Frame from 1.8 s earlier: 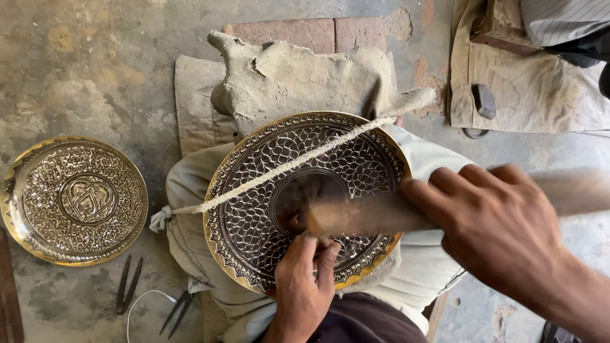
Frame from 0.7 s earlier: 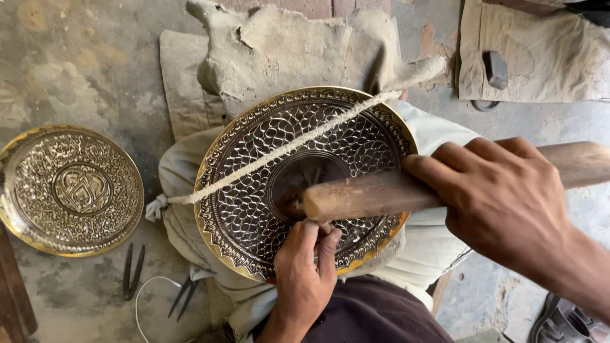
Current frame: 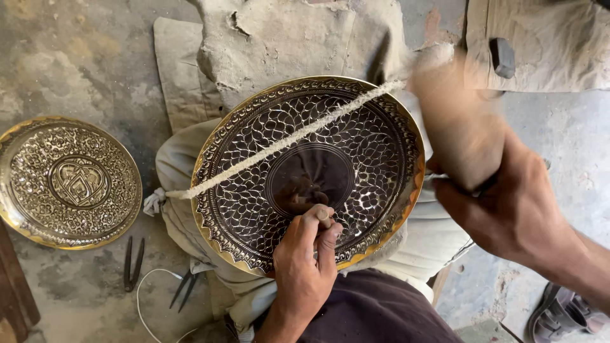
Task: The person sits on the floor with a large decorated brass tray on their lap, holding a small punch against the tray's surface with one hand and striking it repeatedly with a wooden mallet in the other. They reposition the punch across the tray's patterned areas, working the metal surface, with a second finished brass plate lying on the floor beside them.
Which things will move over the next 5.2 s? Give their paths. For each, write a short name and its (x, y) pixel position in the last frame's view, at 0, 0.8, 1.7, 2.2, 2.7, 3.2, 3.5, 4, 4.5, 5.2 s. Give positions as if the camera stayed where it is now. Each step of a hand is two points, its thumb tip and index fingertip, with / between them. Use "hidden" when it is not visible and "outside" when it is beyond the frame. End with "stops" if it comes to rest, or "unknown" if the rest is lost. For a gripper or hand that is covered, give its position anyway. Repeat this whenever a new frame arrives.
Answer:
wooden mallet stick: (472, 143) (465, 174) (464, 140) (430, 170) (447, 185) (464, 192) (534, 147) (473, 193) (474, 190) (472, 140)
small engraving punch: (323, 218) (318, 228) (319, 222) (317, 222) (314, 228) (308, 215) (73, 270) (137, 250) (295, 193) (315, 182)
left hand: (337, 224)/(329, 214) (335, 225)/(327, 215) (331, 226)/(323, 216) (331, 227)/(323, 216) (331, 227)/(322, 219) (325, 218)/(318, 209) (91, 258)/(56, 264) (141, 246)/(123, 240) (317, 203)/(307, 187) (334, 196)/(320, 186)
right hand: (438, 179)/(433, 148) (450, 170)/(422, 152) (438, 184)/(440, 150) (447, 190)/(432, 163) (454, 190)/(427, 160) (450, 196)/(421, 165) (503, 183)/(534, 156) (454, 189)/(461, 181) (454, 188)/(459, 182) (462, 168)/(474, 106)

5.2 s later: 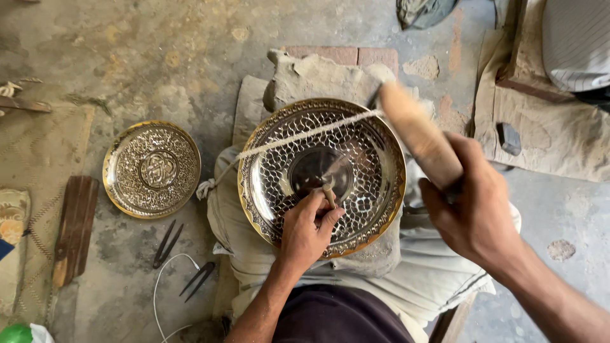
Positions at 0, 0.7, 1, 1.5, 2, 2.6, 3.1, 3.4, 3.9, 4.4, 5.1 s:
wooden mallet stick: (438, 162) (414, 162) (447, 182) (443, 183) (434, 185) (450, 191) (429, 167) (411, 157) (434, 143) (431, 139) (427, 161)
small engraving punch: (330, 195) (330, 200) (331, 201) (332, 207) (331, 203) (331, 212) (329, 204) stops
right hand: (434, 184)/(437, 137) (435, 181)/(412, 147) (434, 182)/(415, 150) (427, 189)/(413, 159) (430, 197)/(415, 159) (444, 198)/(424, 168) (428, 177)/(417, 146) (418, 165)/(401, 135) (433, 173)/(421, 144) (421, 171)/(411, 136) (434, 189)/(423, 158)

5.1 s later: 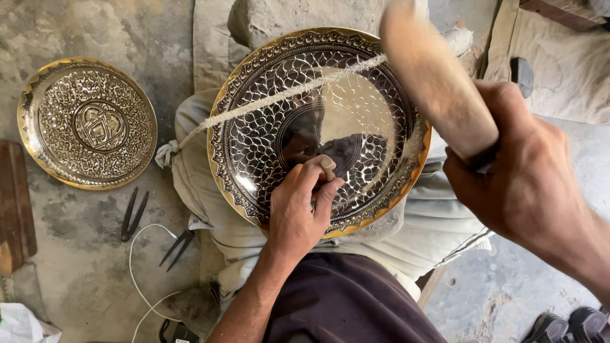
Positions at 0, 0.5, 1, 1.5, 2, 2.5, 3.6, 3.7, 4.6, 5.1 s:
wooden mallet stick: (457, 114) (449, 156) (448, 166) (439, 123) (467, 124) (457, 137) (434, 131) (470, 105) (451, 131) (446, 155)
small engraving punch: (327, 169) (328, 172) (330, 178) (324, 169) (328, 170) (330, 172) (328, 172) (328, 172) (324, 176) (325, 182)
left hand: (342, 178)/(332, 165) (342, 181)/(332, 171) (342, 182)/(334, 168) (338, 182)/(326, 170) (339, 180)/(328, 169) (340, 183)/(332, 167) (336, 182)/(329, 164) (337, 181)/(330, 165) (335, 187)/(325, 174) (334, 186)/(323, 176)
right hand: (461, 151)/(453, 109) (472, 165)/(448, 128) (468, 181)/(448, 143) (444, 147)/(447, 102) (467, 155)/(449, 112) (469, 151)/(446, 114) (466, 139)/(452, 104) (459, 141)/(449, 101) (465, 153)/(453, 113) (450, 168)/(438, 127)

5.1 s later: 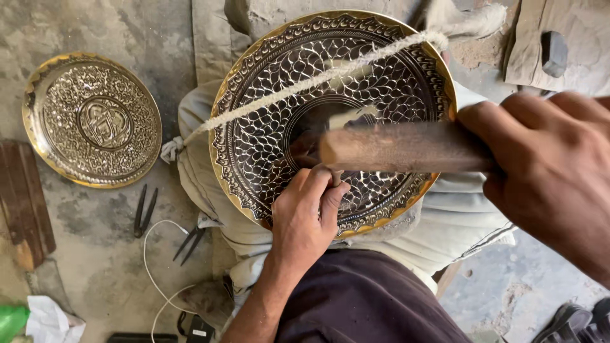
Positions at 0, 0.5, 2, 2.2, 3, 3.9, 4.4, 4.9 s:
wooden mallet stick: (472, 147) (509, 105) outside (418, 195) (490, 197) (515, 190) (512, 178) (498, 196)
small engraving punch: (336, 177) (335, 174) (166, 231) (144, 254) (138, 269) (373, 173) (377, 176) (372, 181)
left hand: (346, 182)/(334, 171) (343, 182)/(336, 167) (192, 225)/(166, 218) (167, 244)/(140, 242) (162, 257)/(135, 253) (380, 195)/(374, 167) (380, 198)/(377, 171) (377, 199)/(370, 176)
right hand: (476, 161)/(463, 116) (456, 154)/(460, 110) (572, 162)/(588, 140) (409, 188)/(413, 169) (434, 188)/(446, 168) (508, 206)/(526, 157) (506, 209)/(516, 157) (507, 212)/(512, 161)

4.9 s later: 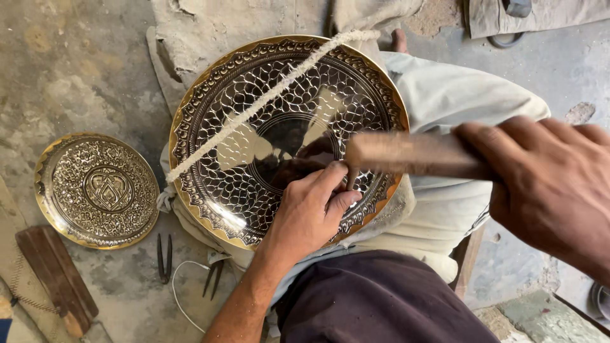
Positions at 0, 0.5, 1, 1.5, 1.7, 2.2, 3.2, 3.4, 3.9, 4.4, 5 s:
wooden mallet stick: (481, 158) (488, 152) (476, 174) (486, 158) (475, 160) (482, 162) (476, 199) (483, 197) (483, 208) (491, 186) (479, 196)
small engraving punch: (352, 178) (352, 178) (352, 184) (355, 182) (356, 181) (357, 183) (358, 192) (358, 193) (361, 197) stops
left hand: (361, 194)/(349, 173) (359, 195)/(351, 174) (361, 199)/(356, 177) (361, 200)/(356, 176) (360, 200)/(358, 172) (360, 204)/(353, 183) (358, 210)/(358, 183) (360, 211)/(361, 183) (359, 213)/(360, 190) (358, 215)/(363, 187) (354, 212)/(359, 188)
right hand: (495, 171)/(484, 120) (489, 179)/(478, 137) (492, 179)/(472, 139) (494, 183)/(483, 134) (497, 186)/(476, 139) (482, 193)/(479, 156) (493, 213)/(485, 165) (495, 212)/(494, 167) (496, 221)/(491, 176) (481, 219)/(486, 181) (489, 220)/(486, 177)

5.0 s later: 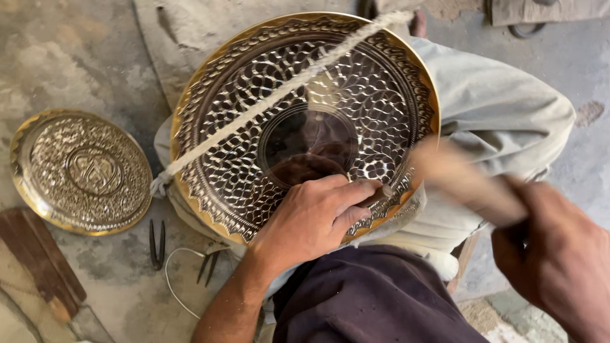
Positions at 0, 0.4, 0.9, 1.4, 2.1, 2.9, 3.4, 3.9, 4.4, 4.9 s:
wooden mallet stick: (496, 200) (461, 150) (418, 108) (410, 110) (412, 114) (429, 128) (439, 140) (450, 139) (456, 115) (467, 97)
small engraving punch: (377, 195) (302, 192) (306, 187) (308, 187) (311, 190) (316, 195) (318, 205) (316, 197) stops
left hand: (367, 212)/(374, 186) (323, 198)/(306, 195) (324, 195)/(306, 191) (326, 196)/(310, 191) (325, 198)/(311, 194) (328, 201)/(314, 197) (329, 203)/(315, 187) (329, 204)/(315, 188) (328, 204)/(316, 184) (328, 203)/(315, 181)
right hand: (503, 225)/(505, 181) (489, 160)/(461, 118) (435, 127)/(407, 73) (439, 124)/(394, 79) (451, 127)/(415, 90) (459, 128)/(413, 97) (468, 138)/(416, 98) (479, 147)/(434, 103) (465, 150)/(431, 108) (470, 156)/(449, 103)

